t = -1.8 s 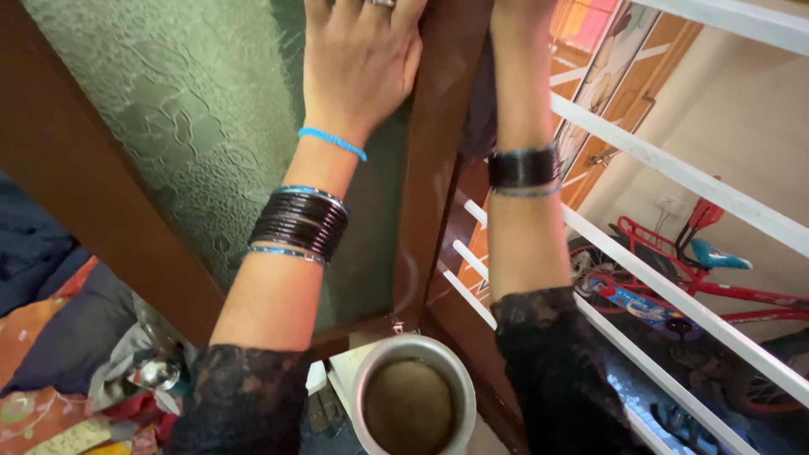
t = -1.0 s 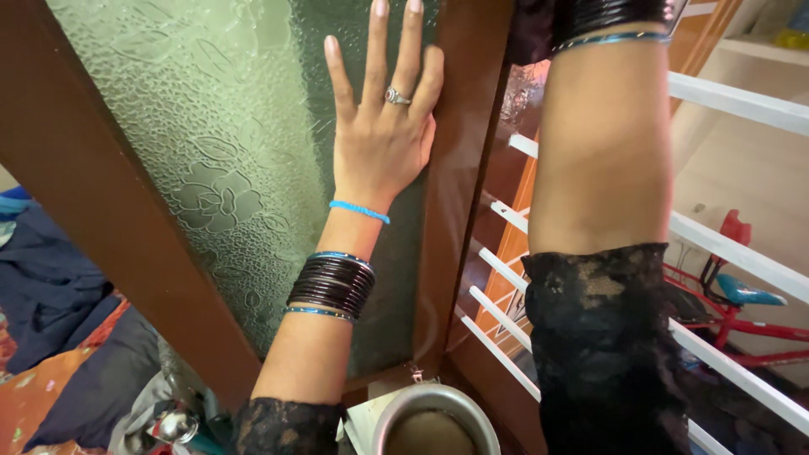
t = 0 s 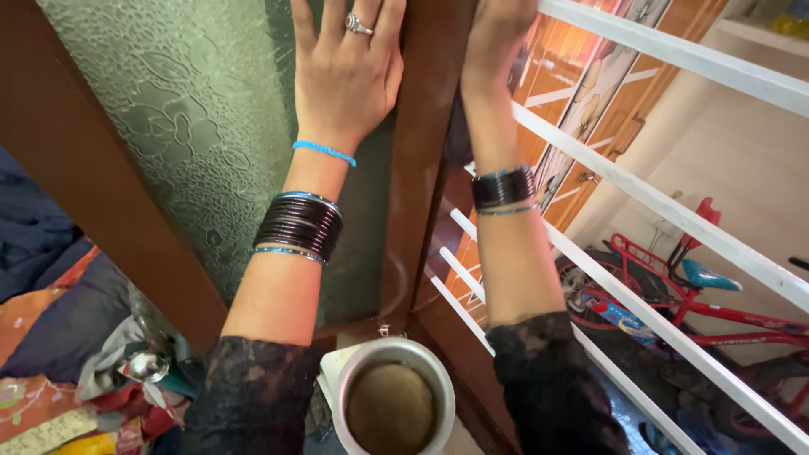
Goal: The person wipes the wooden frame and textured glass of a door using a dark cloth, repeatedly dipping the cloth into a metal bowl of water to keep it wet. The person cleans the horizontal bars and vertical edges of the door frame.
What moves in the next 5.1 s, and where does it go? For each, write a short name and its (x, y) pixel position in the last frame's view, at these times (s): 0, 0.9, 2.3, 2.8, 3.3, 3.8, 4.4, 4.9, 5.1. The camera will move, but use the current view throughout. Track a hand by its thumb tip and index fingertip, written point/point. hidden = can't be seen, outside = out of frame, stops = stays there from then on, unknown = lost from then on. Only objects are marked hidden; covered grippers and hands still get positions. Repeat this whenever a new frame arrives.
dark maroon cloth: (484, 74) (463, 151) (430, 266) (423, 322) (424, 314) (419, 317) (422, 320) (437, 296) (459, 230)
wood-framed textured glass shutter: (221, 139) (234, 179) (274, 210) (263, 224) (253, 232) (249, 237) (246, 229) (248, 219) (251, 215)
left hand: (382, 45)/outside (382, 109)/(373, 65) (370, 191)/(376, 155) (371, 198)/(378, 166) (373, 201)/(383, 169) (371, 201)/(386, 171) (370, 198)/(387, 166) (372, 200)/(384, 166) (377, 203)/(385, 173)

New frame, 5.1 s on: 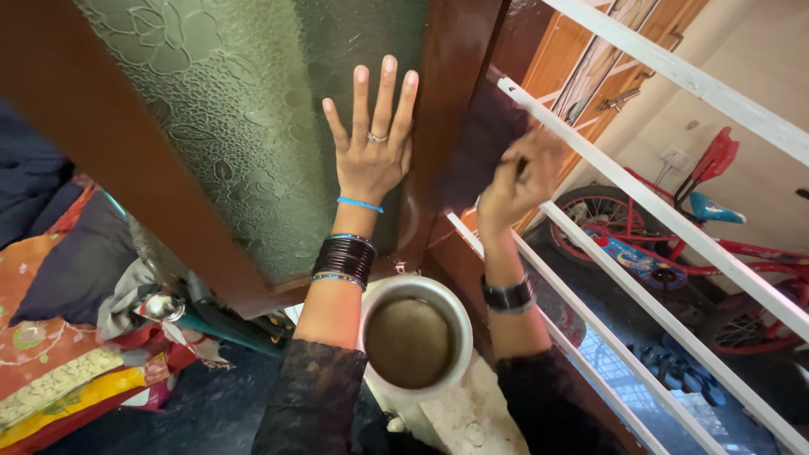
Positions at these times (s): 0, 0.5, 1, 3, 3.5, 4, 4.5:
dark maroon cloth: (484, 145) (381, 38) (412, 107) hidden (419, 141) (524, 313) outside
wood-framed textured glass shutter: (265, 126) (268, 125) (279, 131) (294, 121) (298, 164) stops
left hand: (397, 115)/(408, 79) (402, 151)/(392, 120) (391, 132)/(390, 113) (399, 127)/(400, 96) (396, 218)/(392, 179) (515, 353)/(505, 310) outside
right hand: (511, 153)/(509, 161) (402, 40)/outside (411, 164)/(416, 152) unknown

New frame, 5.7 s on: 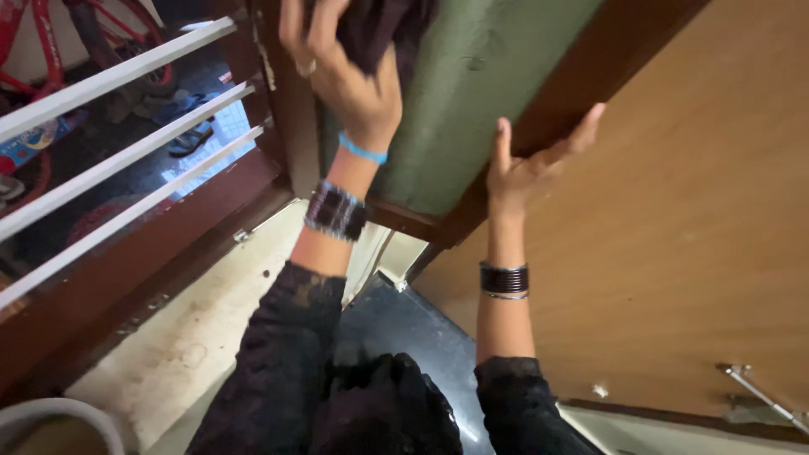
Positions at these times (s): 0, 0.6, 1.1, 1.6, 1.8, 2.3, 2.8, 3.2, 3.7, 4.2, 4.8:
dark maroon cloth: (379, 28) (357, 17) (314, 60) (228, 34) (254, 6) (272, 107) (230, 124) (196, 63) (226, 100) (242, 128) (218, 127)
wood-framed textured glass shutter: (474, 88) (455, 84) (454, 84) (453, 90) (445, 87) (421, 78) (404, 57) (386, 57) (379, 54) (379, 54) (362, 47)
left hand: (385, 39)/(343, 6) (379, 35)/outside (319, 91)/(335, 55) outside (297, 33)/outside (299, 125)/(287, 101) (244, 130)/(207, 123) (209, 60)/(167, 48) (237, 108)/(208, 85) (258, 146)/(240, 117) (234, 139)/(213, 122)
right hand: (504, 122)/(596, 119) (500, 133)/(576, 128) (511, 150)/(501, 122) (520, 158)/(507, 136) (522, 157)/(511, 133) (361, 130)/(367, 97) (345, 126)/(360, 92) stops

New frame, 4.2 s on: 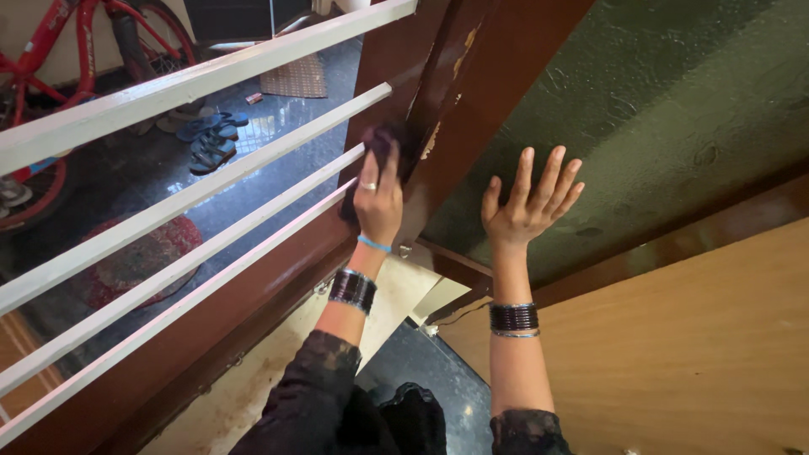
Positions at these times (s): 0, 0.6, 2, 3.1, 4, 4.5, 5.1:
dark maroon cloth: (383, 152) (342, 141) (362, 204) (358, 196) (367, 194) (351, 154) (342, 121)
wood-framed textured glass shutter: (619, 133) (604, 123) (601, 116) (614, 119) (604, 129) (599, 128) (606, 133)
left hand: (390, 171)/(389, 143) (355, 156)/(339, 135) (352, 208)/(344, 189) (353, 196)/(345, 177) (379, 197)/(364, 200) (348, 167)/(339, 153) (350, 134)/(342, 113)

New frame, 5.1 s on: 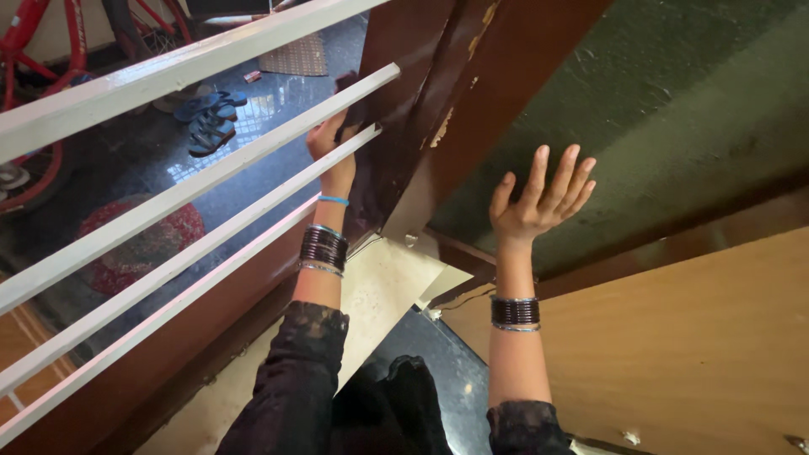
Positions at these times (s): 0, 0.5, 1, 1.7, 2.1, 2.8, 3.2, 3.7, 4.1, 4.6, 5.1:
dark maroon cloth: (349, 107) (353, 129) (394, 135) (363, 67) (369, 28) (422, 35) (405, 20) outside outside (403, 80) (386, 22)
wood-framed textured glass shutter: (632, 126) (638, 130) (642, 121) (643, 117) (652, 108) (647, 117) (649, 113) (660, 107) (637, 127) (615, 126) (615, 126)
left hand: (357, 121)/(349, 99) (357, 159)/(359, 134) (397, 156)/(389, 135) (363, 76)/(352, 52) (368, 44)/(362, 14) (438, 58)/(423, 40) (417, 36)/(398, 3) outside (414, 26)/outside (427, 54)/(411, 25) (370, 24)/outside
right hand: (514, 173)/(545, 148) (515, 173)/(546, 149) (513, 170)/(543, 146) (510, 169)/(541, 145) (512, 169)/(542, 145) (509, 169)/(536, 146) (510, 169)/(537, 145) (510, 168)/(538, 146) (508, 168)/(533, 146) (423, 132)/(435, 107) (383, 29)/outside

